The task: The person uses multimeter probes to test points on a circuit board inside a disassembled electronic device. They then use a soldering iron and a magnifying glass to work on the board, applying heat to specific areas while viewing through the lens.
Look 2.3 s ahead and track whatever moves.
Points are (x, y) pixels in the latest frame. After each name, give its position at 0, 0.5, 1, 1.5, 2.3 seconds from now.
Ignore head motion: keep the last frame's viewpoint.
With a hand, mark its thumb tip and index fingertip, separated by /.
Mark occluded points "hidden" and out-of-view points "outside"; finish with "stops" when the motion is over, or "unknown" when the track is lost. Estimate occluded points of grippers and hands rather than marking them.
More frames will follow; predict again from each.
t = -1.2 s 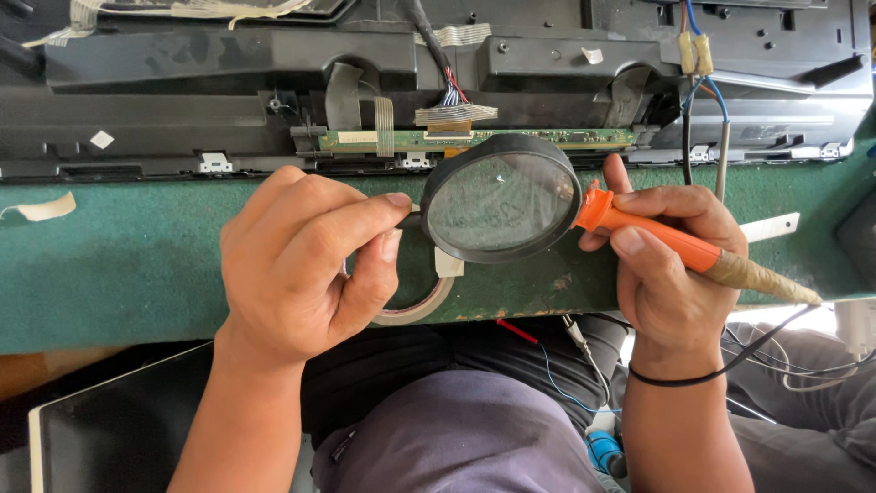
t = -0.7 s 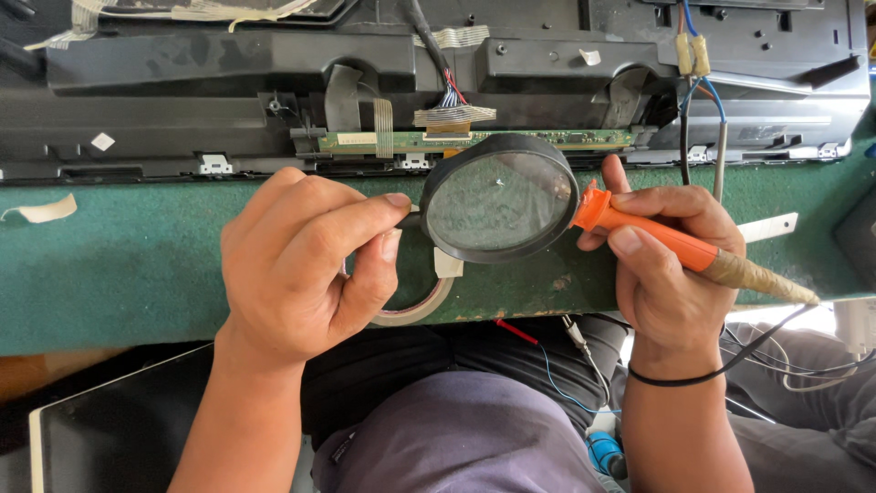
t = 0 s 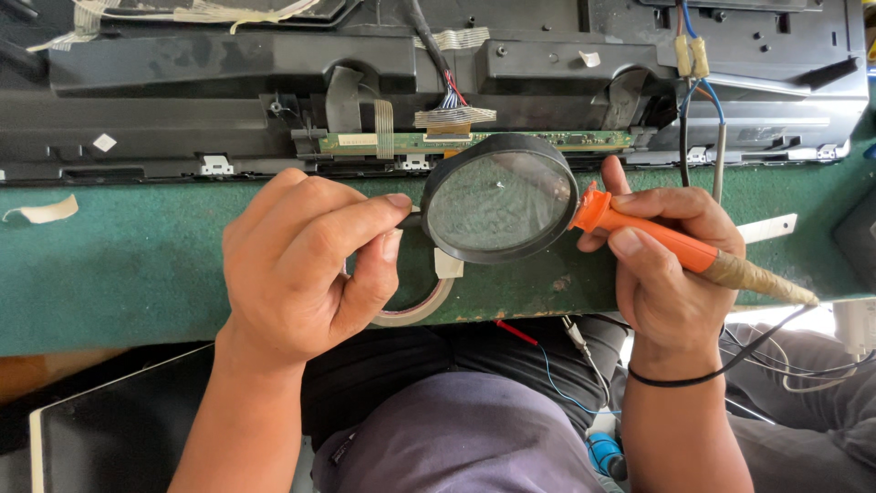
black magnifying glass: (498, 200) (498, 200) (499, 198) (499, 198) (364, 56)
orange soldering iron: (657, 238) (656, 238) (658, 238) (660, 240) (705, 245)
left hand: (379, 220)/(393, 209) (379, 222)/(393, 210) (380, 221)/(394, 209) (379, 221)/(393, 210) (277, 172)/(272, 133)
right hand: (621, 232)/(628, 213) (620, 231)/(626, 212) (619, 232)/(627, 215) (625, 231)/(629, 217) (738, 268)/(740, 244)

